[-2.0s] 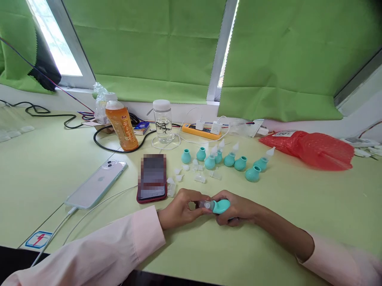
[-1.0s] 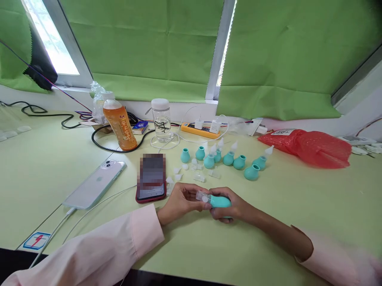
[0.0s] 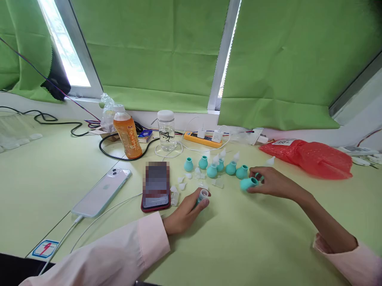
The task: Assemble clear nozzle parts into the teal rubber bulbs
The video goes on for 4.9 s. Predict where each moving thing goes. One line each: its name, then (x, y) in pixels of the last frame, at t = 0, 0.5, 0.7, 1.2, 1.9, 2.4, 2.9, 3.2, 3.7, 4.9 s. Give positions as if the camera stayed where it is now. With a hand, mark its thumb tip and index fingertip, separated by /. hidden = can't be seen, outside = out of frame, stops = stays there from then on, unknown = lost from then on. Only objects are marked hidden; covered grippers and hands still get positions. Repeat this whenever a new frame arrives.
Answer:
teal rubber bulb: (200, 201) (195, 203) (195, 204) (201, 219) (193, 205) (192, 207) (192, 209) (193, 212) (193, 213) (196, 212)
teal rubber bulb: (249, 184) (234, 183) (228, 187) (232, 183) stops
clear plastic connector: (204, 194) (202, 197) (204, 198) (212, 216) (204, 199) (203, 198) (202, 196) (201, 196) (203, 196) (206, 204)
translucent white nozzle tip: (189, 176) (189, 176) (189, 176) (189, 176) (208, 182) (208, 191) (208, 189) (208, 189) (208, 188) (211, 198)
left hand: (207, 201)/(209, 202) (207, 203)/(203, 200) (206, 203)/(205, 204) (209, 221)/(211, 212) (207, 204)/(206, 202) (207, 202)/(206, 201) (206, 199)/(207, 201) (205, 199)/(206, 205) (203, 195)/(203, 204) (208, 209)/(210, 198)
right hand: (250, 189)/(251, 184) (233, 186)/(235, 178) (219, 184)/(219, 183) (191, 179)/(190, 173) (204, 180)/(206, 182) (213, 189)/(211, 189) (212, 188)/(208, 185) (212, 189)/(209, 187) (212, 187)/(208, 187) (210, 191)/(202, 192)

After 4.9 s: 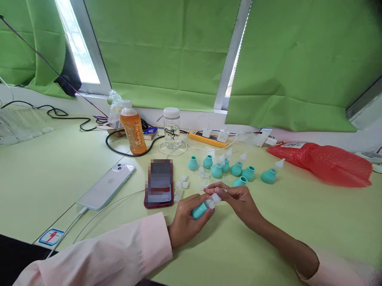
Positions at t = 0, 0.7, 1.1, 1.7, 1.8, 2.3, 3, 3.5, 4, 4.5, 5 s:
teal rubber bulb: (199, 211) (201, 205) (199, 205) (202, 208) (199, 203) (199, 203) (261, 161) (261, 168) (256, 166) stops
clear plastic connector: (210, 203) (213, 200) (211, 200) (214, 203) (213, 198) (215, 199) (275, 152) hidden hidden hidden (261, 160)
translucent white nozzle tip: (217, 197) (219, 195) (217, 195) (221, 199) (221, 195) (224, 195) (285, 147) (267, 155) (263, 152) stops
left hand: (212, 209)/(214, 198) (215, 209)/(212, 200) (213, 206)/(211, 200) (217, 211)/(215, 203) (214, 205)/(213, 198) (210, 203)/(212, 198) (206, 202)/(210, 194) (208, 205)/(212, 203) (208, 207)/(212, 205) (209, 208)/(213, 207) (210, 209)/(213, 213)
right hand: (215, 190)/(207, 191) (219, 190)/(212, 189) (215, 192)/(210, 197) (219, 195)/(217, 203) (220, 193)/(214, 196) (221, 198)/(215, 190) (289, 144)/(289, 140) (266, 153)/(268, 153) (260, 153)/(262, 151) (261, 155)/(265, 151) (212, 193)/(205, 184)

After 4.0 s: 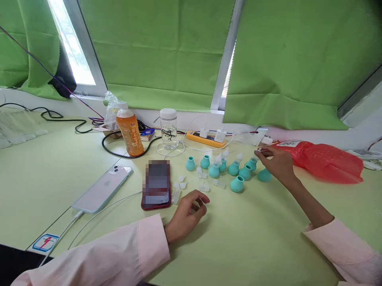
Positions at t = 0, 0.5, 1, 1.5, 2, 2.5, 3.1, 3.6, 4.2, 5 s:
clear plastic connector: (204, 188) (204, 188) (203, 188) (200, 196) (202, 196) (201, 198) (203, 199) (203, 199) (205, 199) (206, 199)
left hand: (205, 207)/(209, 205) (206, 208)/(210, 207) (207, 209)/(211, 213) (203, 200)/(205, 189) (203, 201)/(203, 194) (205, 202)/(203, 195) (205, 203)/(203, 194) (206, 203)/(204, 194) (207, 203)/(208, 195) (209, 202)/(207, 196)
right hand: (256, 152)/(259, 151) (257, 154)/(261, 151) (209, 194)/(203, 184) (209, 202)/(203, 195) (209, 194)/(200, 191) (209, 195)/(200, 194) (207, 192)/(207, 191) (206, 196)/(206, 194) (207, 191)/(206, 192) (207, 193)/(205, 201)

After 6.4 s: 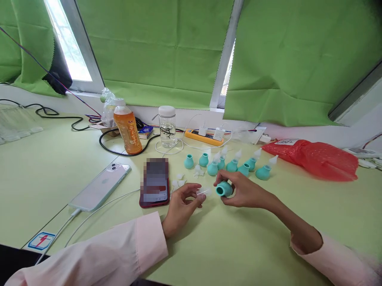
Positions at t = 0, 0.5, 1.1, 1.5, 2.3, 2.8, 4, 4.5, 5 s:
teal rubber bulb: (224, 189) (221, 190) (216, 194) (218, 199) (215, 204) (194, 206) (195, 204) (194, 205) (194, 208)
clear plastic connector: (204, 191) (205, 194) (203, 195) (205, 201) (205, 192) (203, 198) stops
translucent white nozzle tip: (181, 184) (181, 184) (181, 184) (181, 184) (181, 184) (181, 184) (213, 188) (212, 192) (213, 195)
left hand: (206, 196)/(203, 188) (207, 196)/(206, 189) (207, 198)/(206, 193) (207, 205)/(209, 201) (208, 199)/(211, 194) (205, 202)/(206, 202) (208, 200)/(207, 205) (208, 202)/(207, 205) (209, 204)/(208, 208)
right hand: (227, 197)/(221, 188) (225, 189)/(218, 187) (222, 194)/(216, 190) (220, 203)/(218, 202) (210, 224)/(211, 214) (216, 197)/(205, 186) (220, 189)/(216, 185) (219, 192)/(214, 189) (221, 200)/(221, 193)

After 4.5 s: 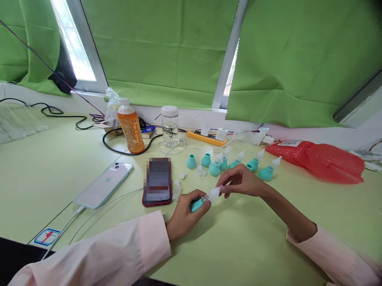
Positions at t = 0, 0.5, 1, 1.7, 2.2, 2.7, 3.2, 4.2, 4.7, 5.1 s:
teal rubber bulb: (197, 205) (197, 208) (197, 208) (196, 208) (196, 202) (190, 158) (181, 164) stops
clear plastic connector: (207, 198) (208, 200) (207, 200) (206, 199) (204, 193) (197, 147) (191, 150) (182, 156) stops
translucent white nozzle tip: (215, 192) (217, 196) (214, 194) (213, 193) (208, 188) (200, 141) (181, 150) stops
clear plastic connector: (176, 194) (176, 194) (176, 194) (176, 194) (176, 194) (176, 194) (176, 194) (208, 192) (203, 200) (202, 197)
left hand: (211, 202)/(210, 205) (212, 204)/(211, 209) (211, 204)/(212, 204) (210, 201)/(211, 202) (206, 198)/(209, 196) (204, 195)/(210, 197) (208, 209)/(215, 213) (211, 202)/(205, 192) (207, 200)/(203, 198) (209, 197)/(204, 191)
right hand: (222, 192)/(217, 189) (224, 200)/(224, 193) (220, 198)/(224, 192) (216, 195)/(224, 189) (209, 185)/(209, 186) (197, 139)/(200, 139) (181, 149)/(181, 146) (209, 196)/(207, 191) (207, 180)/(204, 180) (201, 178)/(201, 182)

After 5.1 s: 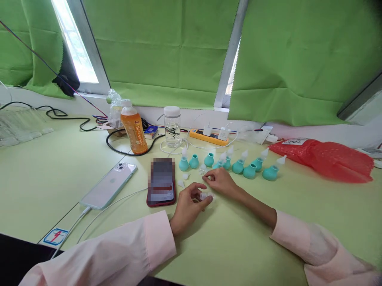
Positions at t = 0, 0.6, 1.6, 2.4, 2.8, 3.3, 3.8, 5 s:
left hand: (213, 197)/(208, 191) (215, 199)/(213, 193) (217, 200)/(214, 192) (216, 201)/(213, 192) (215, 201)/(212, 192) (215, 200)/(215, 191) (219, 203)/(215, 194) (216, 200)/(215, 192)
right hand: (205, 177)/(204, 182) (215, 194)/(208, 191) (215, 202)/(211, 190) (216, 201)/(213, 186) (215, 202)/(210, 192) (214, 202)/(213, 193) (215, 205)/(214, 196) (251, 164)/(258, 167)

